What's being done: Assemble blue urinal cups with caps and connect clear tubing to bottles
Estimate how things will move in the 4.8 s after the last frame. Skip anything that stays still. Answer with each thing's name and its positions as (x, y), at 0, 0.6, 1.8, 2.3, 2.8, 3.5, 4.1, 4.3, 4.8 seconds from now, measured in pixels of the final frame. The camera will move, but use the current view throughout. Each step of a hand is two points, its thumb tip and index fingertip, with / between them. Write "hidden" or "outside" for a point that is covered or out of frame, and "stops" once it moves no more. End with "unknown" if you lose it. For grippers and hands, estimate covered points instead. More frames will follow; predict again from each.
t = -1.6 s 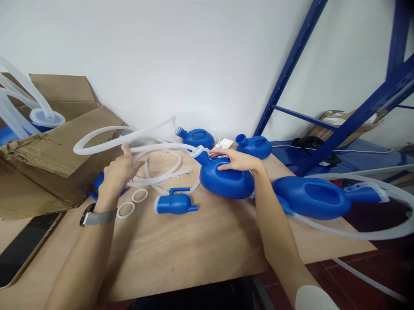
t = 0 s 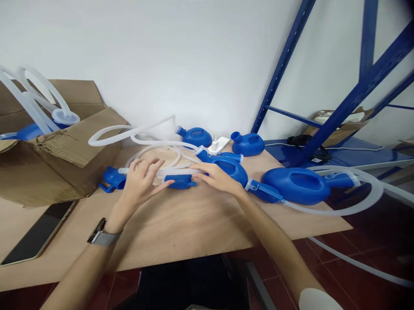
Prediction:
clear corrugated tube: (168, 145) (179, 148) (201, 156) (204, 156) stops
blue urinal cup with white rim and handle: (179, 181) (179, 181) (159, 173) (158, 181) (163, 181) (163, 185) (167, 187) (169, 187) (170, 190)
left hand: (168, 177)/(165, 163) (172, 178)/(176, 173) (155, 174)/(154, 165) (156, 175)/(152, 175) (159, 174)/(155, 175) (160, 177)/(155, 178) (168, 184)/(159, 181) (170, 186)/(161, 180) (174, 193)/(162, 182)
right hand: (193, 174)/(184, 168) (183, 197)/(175, 172) (191, 192)/(188, 185) (188, 187)/(192, 183) (190, 182)/(192, 182) (188, 182)/(187, 188) (189, 182)/(193, 191) stops

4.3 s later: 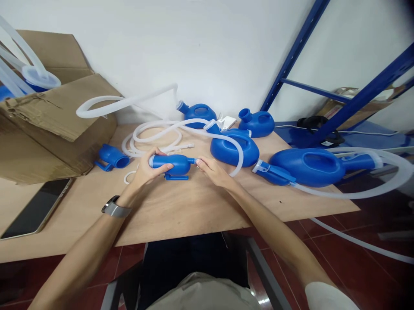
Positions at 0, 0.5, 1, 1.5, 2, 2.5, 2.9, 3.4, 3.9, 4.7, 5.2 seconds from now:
blue urinal cup with white rim and handle: (173, 164) (175, 168) (171, 160) (165, 156) (166, 157) (168, 159) (168, 160) (168, 160) (168, 160) (168, 163) (166, 163)
left hand: (173, 164)/(163, 159) (178, 172)/(164, 160) (170, 160)/(160, 154) (161, 152)/(153, 152) (160, 152)/(153, 153) (164, 155)/(157, 154) (163, 154)/(157, 154) (165, 158)/(159, 155) (163, 155)/(157, 155) (164, 152)/(162, 159) (165, 152)/(162, 159)
right hand: (197, 159)/(199, 169) (196, 159)/(202, 170) (200, 164)/(196, 164) (190, 163)/(186, 158) (185, 152)/(185, 150) (185, 158)/(185, 159) (183, 159)/(184, 161) (182, 159)/(185, 165) (184, 158)/(185, 163) (187, 159)/(181, 159) (188, 159)/(182, 159)

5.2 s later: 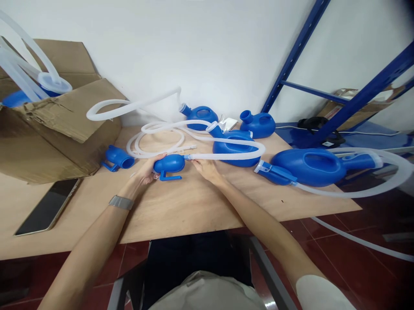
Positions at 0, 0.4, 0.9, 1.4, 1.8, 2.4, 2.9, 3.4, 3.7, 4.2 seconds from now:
left hand: (169, 153)/(166, 159) (167, 151)/(160, 159) (168, 153)/(160, 156) (167, 153)/(160, 154) (169, 155)/(161, 154) (174, 162)/(163, 155) (174, 166)/(164, 155) (170, 167)/(169, 154) (173, 167)/(170, 151) (168, 164)/(170, 152)

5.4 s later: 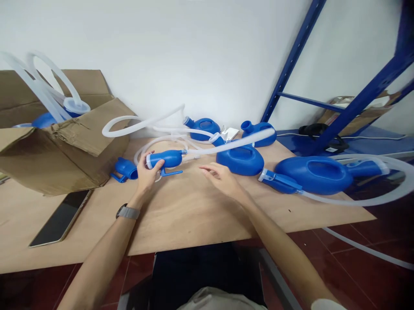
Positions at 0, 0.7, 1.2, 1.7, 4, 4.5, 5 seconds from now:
blue urinal bottle with white hose cap: (240, 160) (237, 161) (234, 168) (234, 171) (273, 152) stops
clear corrugated tube: (249, 140) (283, 107) (300, 85) (334, 41) hidden (351, 149) (323, 153)
blue urinal cup with white rim and handle: (166, 159) (115, 125) (137, 97) (169, 57) hidden (268, 131) (256, 137)
left hand: (163, 159)/(154, 153) (80, 105)/(94, 114) unknown
right hand: (202, 170)/(197, 169) (239, 150)/(243, 146) (236, 155)/(237, 149) (235, 155)/(237, 147) unknown

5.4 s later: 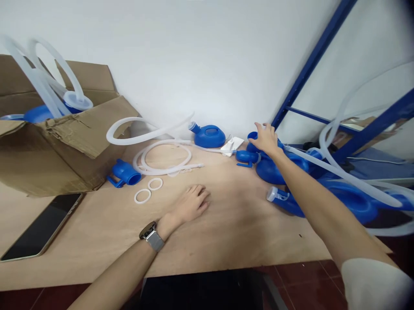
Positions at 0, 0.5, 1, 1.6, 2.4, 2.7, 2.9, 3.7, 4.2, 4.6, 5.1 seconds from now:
blue urinal bottle with open neck: (260, 143) (258, 134) (237, 150) (223, 184) (223, 187) (223, 187) (224, 188) (222, 190) (223, 189) (233, 183) (240, 181)
white plastic ring: (142, 196) (142, 196) (142, 196) (165, 188) (200, 176) (200, 175) (200, 177) (192, 177) (191, 173) (205, 164) (211, 161)
blue urinal cup with handle: (125, 173) (125, 173) (125, 173) (125, 173) (125, 173) (125, 173) (125, 173) (125, 173) (125, 173) (129, 173) (134, 178)
left hand: (208, 202)/(209, 195) (208, 203)/(209, 195) (199, 194)/(199, 191) (152, 197)/(148, 192) (212, 184)/(199, 173) (213, 185)/(198, 174) (215, 177)/(199, 171) (206, 146)/(206, 165) (186, 157)/(186, 163) (126, 184)/(137, 169) (134, 184)/(137, 170)
right hand: (245, 138)/(255, 127) (253, 128)/(267, 122) (224, 136)/(233, 118) (198, 191)/(196, 161) (219, 187)/(220, 171) (219, 186)/(221, 172) (218, 186)/(221, 173) (213, 189)/(218, 173) (214, 186)/(220, 172) (227, 179)/(231, 161) (159, 197)/(151, 186)

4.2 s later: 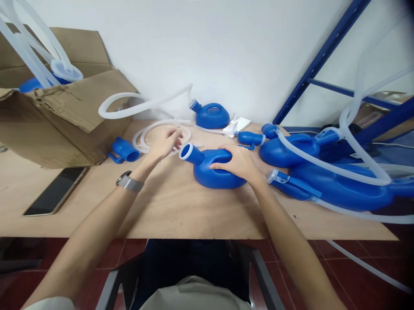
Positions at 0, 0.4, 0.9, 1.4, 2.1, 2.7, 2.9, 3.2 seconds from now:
blue urinal bottle with open neck: (219, 169) (230, 163) (237, 160) stops
white plastic ring: (186, 152) (202, 143) (207, 138) stops
white plastic ring: (152, 161) (152, 161) (151, 160) (172, 158) (190, 156) stops
blue urinal cup with handle: (124, 151) (127, 150) (131, 155) (152, 160) (181, 163) stops
left hand: (180, 133)/(181, 140) (125, 160)/(134, 146) (131, 160)/(135, 147) (162, 162)/(158, 150) (189, 162)/(188, 149) (185, 160)/(180, 158) stops
right hand: (209, 164)/(216, 151) (222, 157)/(230, 140) (155, 173)/(147, 162) (177, 152)/(173, 155) (193, 149)/(189, 150) (194, 146)/(188, 150) (196, 145)/(189, 151) (192, 148)/(185, 147)

